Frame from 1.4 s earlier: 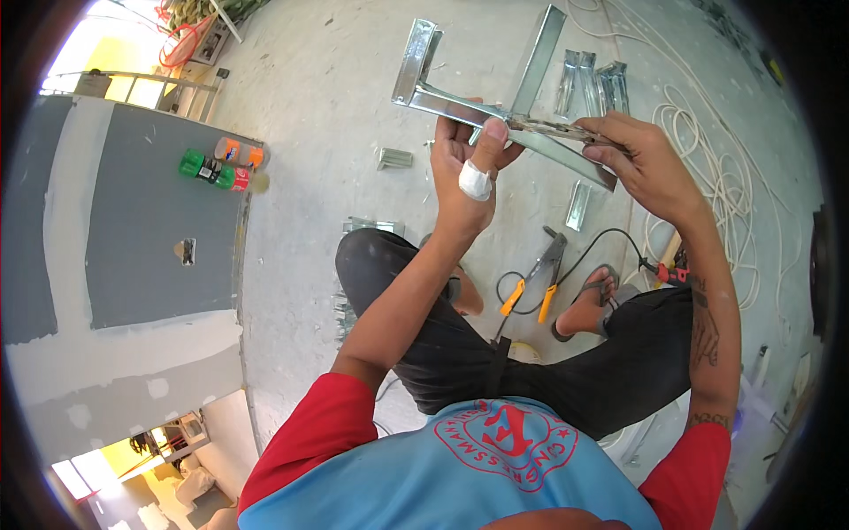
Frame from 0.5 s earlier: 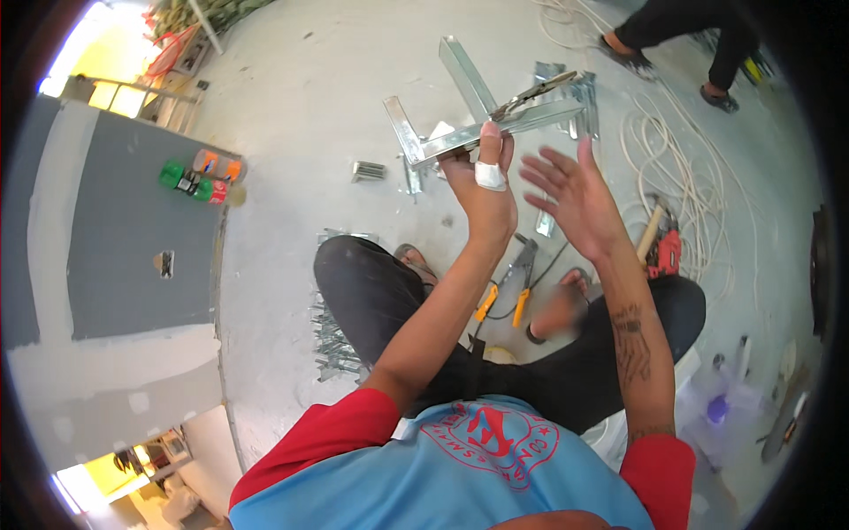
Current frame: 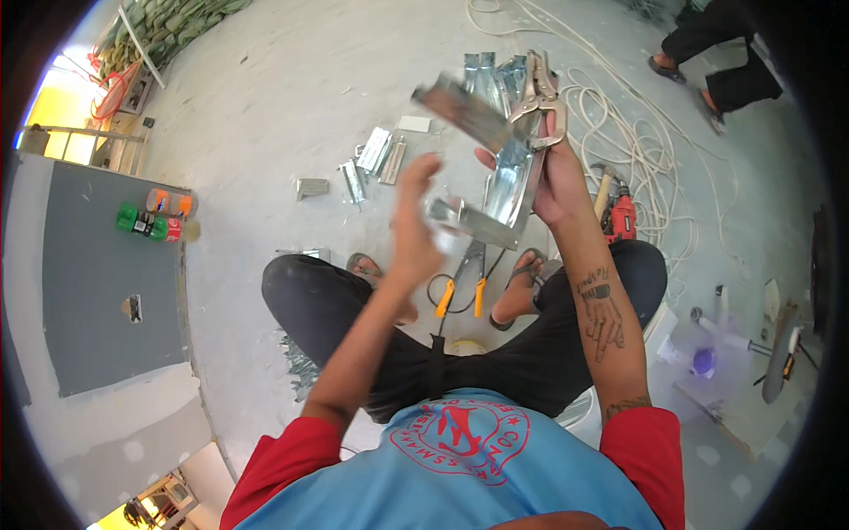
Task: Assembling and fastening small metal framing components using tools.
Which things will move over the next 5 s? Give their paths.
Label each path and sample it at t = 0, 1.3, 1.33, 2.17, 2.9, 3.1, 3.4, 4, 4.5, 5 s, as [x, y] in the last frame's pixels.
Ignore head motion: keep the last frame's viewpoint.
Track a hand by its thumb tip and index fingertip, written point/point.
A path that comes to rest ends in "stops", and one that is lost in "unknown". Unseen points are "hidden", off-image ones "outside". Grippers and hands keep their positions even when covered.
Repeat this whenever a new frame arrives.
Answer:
F-shaped metal channel bracket: [508, 172] [503, 205] [504, 207] [458, 194] [414, 225] [423, 218] [427, 218] [431, 215] stops
silver locking C-clamp pliers: [540, 101] [450, 180] [450, 182] [419, 202] [391, 230] [402, 225] [405, 226] [412, 223] stops
red corded electric drill: [620, 219] [620, 219] [620, 219] [620, 219] [620, 219] [582, 200] [586, 204] [565, 120] [306, 201] [272, 219]
left hand: [458, 201]/[438, 158] [400, 180]/[402, 166] [409, 184]/[401, 171] [409, 213]/[381, 210] [386, 234]/[384, 233] [403, 227]/[394, 228] [406, 226]/[395, 229] [409, 224]/[399, 231] [397, 229]/[398, 230] [400, 227]/[400, 231]
right hand: [551, 108]/[516, 106] [488, 138]/[471, 145] [486, 141]/[470, 146] [555, 104]/[534, 98] [598, 205]/[610, 221] [627, 222]/[616, 223] [639, 226]/[621, 225] [642, 135]/[631, 134] [462, 195]/[467, 161] [451, 202]/[454, 166]

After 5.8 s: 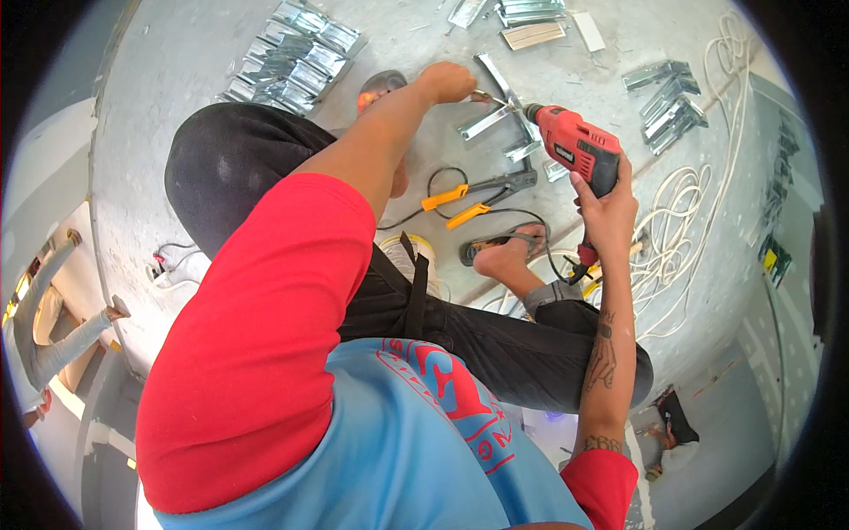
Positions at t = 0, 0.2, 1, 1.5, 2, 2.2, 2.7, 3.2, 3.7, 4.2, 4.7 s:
red corded electric drill: [580, 148] [579, 148] [565, 128] [561, 122] [559, 113] [559, 112] [640, 168] [624, 263] [597, 252] stops
yellow-handled hand rivet gun: [484, 193] [484, 193] [484, 193] [484, 193] [484, 193] [484, 193] [484, 193] [484, 193] [484, 193] [494, 184] [507, 215]
left hand: [467, 87]/[461, 88] [468, 89]/[461, 89] [471, 89]/[462, 89] [470, 88]/[463, 88] [463, 87]/[459, 88] [468, 90]/[464, 89] [459, 83]/[456, 81] [477, 78]/[477, 75] [468, 104]/[474, 86] [459, 190]/[465, 174] [487, 233]/[482, 217]
right hand: [578, 173]/[613, 150] [579, 171]/[611, 147] [574, 149]/[595, 127] [570, 146]/[591, 123] [567, 142]/[583, 121] [566, 138]/[583, 112] [650, 184]/[649, 170] [629, 274]/[628, 254] [598, 260]/[596, 241] [623, 219]/[630, 235] [606, 156]/[608, 155]

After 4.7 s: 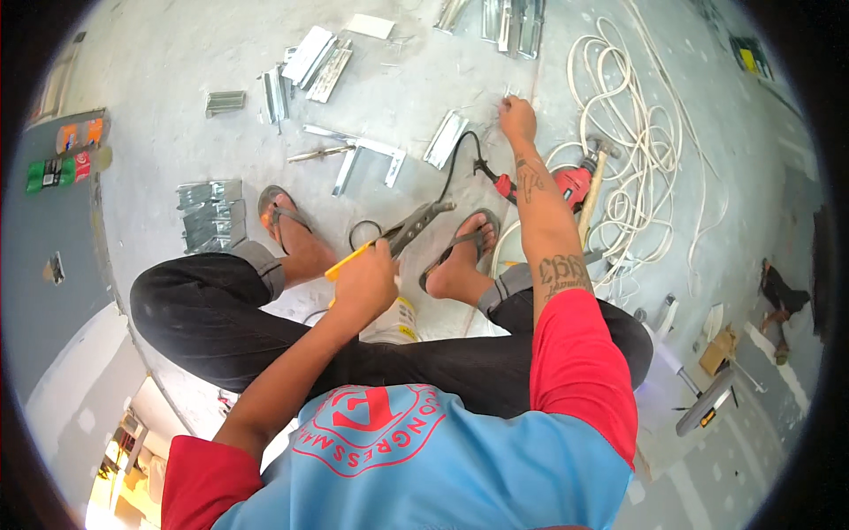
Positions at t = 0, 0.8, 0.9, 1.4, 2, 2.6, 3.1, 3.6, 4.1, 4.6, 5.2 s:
yellow-handled hand rivet gun: [395, 238] [371, 199] [362, 207] [357, 215] [379, 175] [400, 194] [389, 186] [375, 181] [389, 182] [381, 188] [380, 188]
left hand: [394, 265]/[381, 254] [388, 215]/[375, 217] [383, 215]/[370, 216] [381, 220]/[368, 222] [371, 206]/[364, 202] [390, 182]/[376, 192] [390, 198]/[413, 209] [391, 186]/[416, 215] [395, 186]/[417, 206] [394, 188]/[412, 203] [314, 142]/[302, 129]
right hand: [505, 102]/[507, 99] [477, 126]/[483, 117] [464, 120]/[470, 110] [462, 114]/[466, 105] [411, 163]/[383, 165] [428, 155]/[396, 149] [390, 147]/[386, 175] [374, 132]/[381, 163] [381, 129]/[395, 159] [379, 167]/[390, 186] [378, 175]/[391, 192]

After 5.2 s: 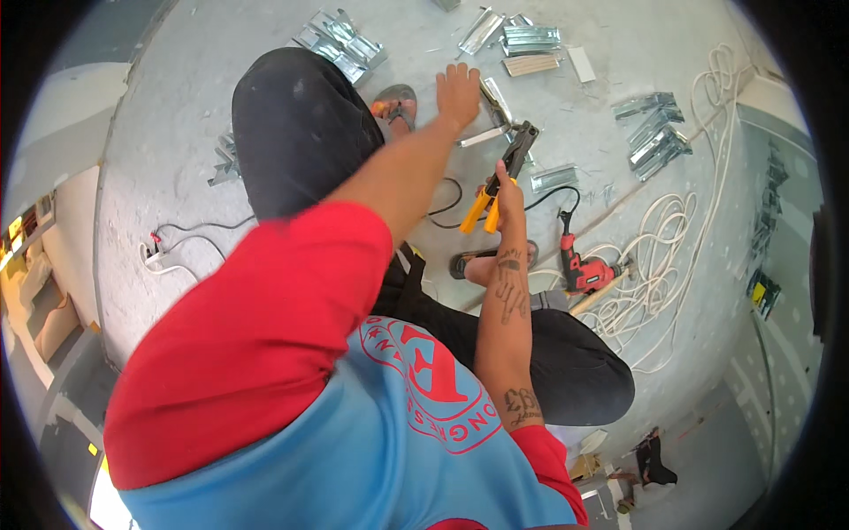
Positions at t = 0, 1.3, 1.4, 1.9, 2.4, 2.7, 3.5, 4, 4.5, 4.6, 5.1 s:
F-shaped metal channel bracket: [505, 122] [505, 122] [505, 122] [505, 122] [505, 122] [505, 122] [505, 122] [505, 122] [505, 122] [491, 117] [614, 121]
silver locking C-clamp pliers: [490, 101] [488, 109] [485, 107] [466, 109] [463, 115] [435, 125] [413, 111] [410, 91] [461, 63] [453, 63] [453, 63]
yellow-handled hand rivet gun: [504, 172] [499, 165] [497, 164] [498, 172] [491, 168] [489, 162] [477, 157] [477, 157] [485, 169] [479, 161] [556, 170]
left hand: [472, 91]/[475, 75] [477, 100]/[476, 94] [475, 98]/[476, 92] [441, 97]/[445, 96] [445, 104]/[446, 101] [463, 107]/[458, 98] [399, 108]/[394, 107] [387, 65]/[387, 62] [449, 73]/[449, 67] [457, 109]/[452, 101] [582, 138]/[552, 126]
right hand: [499, 159]/[490, 177] [485, 157]/[490, 177] [485, 157]/[490, 178] [482, 164]/[486, 182] [478, 157]/[483, 179] [477, 152]/[480, 175] [475, 147]/[470, 168] [469, 146]/[470, 171] [477, 156]/[473, 177] [476, 155]/[471, 174] [571, 180]/[537, 167]

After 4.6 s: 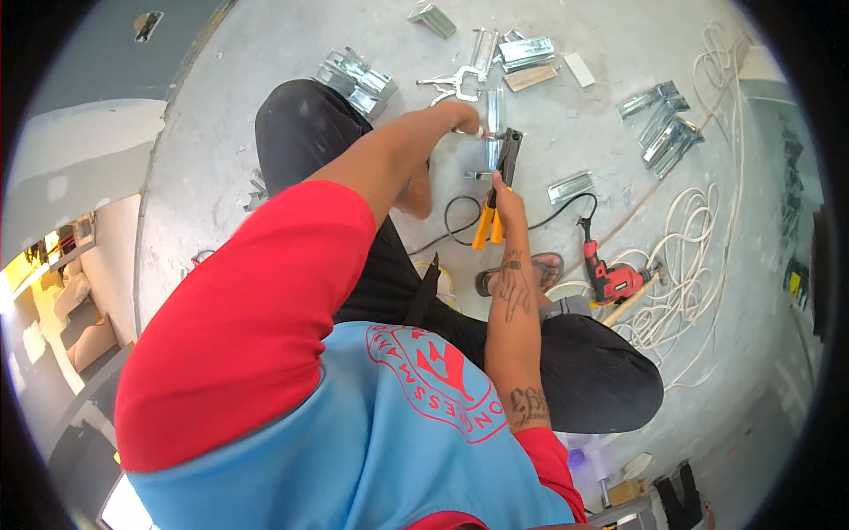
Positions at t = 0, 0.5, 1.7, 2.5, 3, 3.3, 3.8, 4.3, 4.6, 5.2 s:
F-shaped metal channel bracket: [494, 131] [582, 98] [711, 131] [546, 158] [525, 141] [529, 145] stops
yellow-handled hand rivet gun: [500, 183] [567, 179] [657, 236] [536, 195] [526, 180] [527, 186] [521, 189] [507, 162] [515, 181] [512, 188]
left hand: [475, 134]/[471, 128] [581, 140]/[555, 135] [655, 168]/[642, 120] [525, 180]/[526, 174] [520, 175]/[515, 171] [513, 184]/[512, 179] [512, 200]/[512, 219] [492, 208]/[493, 210] [492, 203]/[497, 212] [494, 201]/[498, 220]
right hand: [496, 177]/[495, 197] [581, 186]/[550, 179] [668, 246]/[628, 212] [521, 185]/[522, 196] [518, 170]/[516, 181] [512, 178]/[513, 188] [515, 170]/[516, 190] [496, 165]/[493, 181] [498, 174]/[492, 196] [498, 188]/[505, 209]

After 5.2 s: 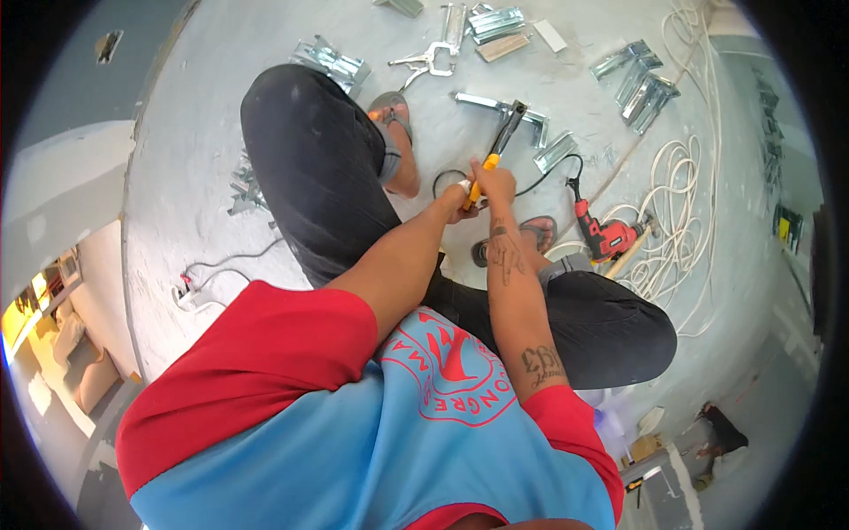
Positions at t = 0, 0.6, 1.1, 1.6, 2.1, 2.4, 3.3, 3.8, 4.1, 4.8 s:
yellow-handled hand rivet gun: [495, 152] [498, 153] [501, 148] [505, 159] [514, 156] [507, 159] [513, 153] [509, 152] [513, 152] [566, 159]
left hand: [478, 168]/[486, 187] [474, 171]/[484, 191] [481, 169]/[485, 187] [491, 180]/[499, 192] [491, 175]/[499, 188] [493, 179]/[500, 190] [496, 171]/[505, 184] [491, 162]/[497, 182] [487, 164]/[499, 184] [544, 157]/[548, 180]
right hand: [480, 154]/[490, 175] [479, 146]/[477, 170] [503, 129]/[502, 155] [489, 152]/[498, 174] [497, 144]/[497, 169] [487, 149]/[496, 172] [493, 146]/[496, 169] [514, 130]/[514, 155] [489, 140]/[499, 163] [561, 148]/[560, 174]

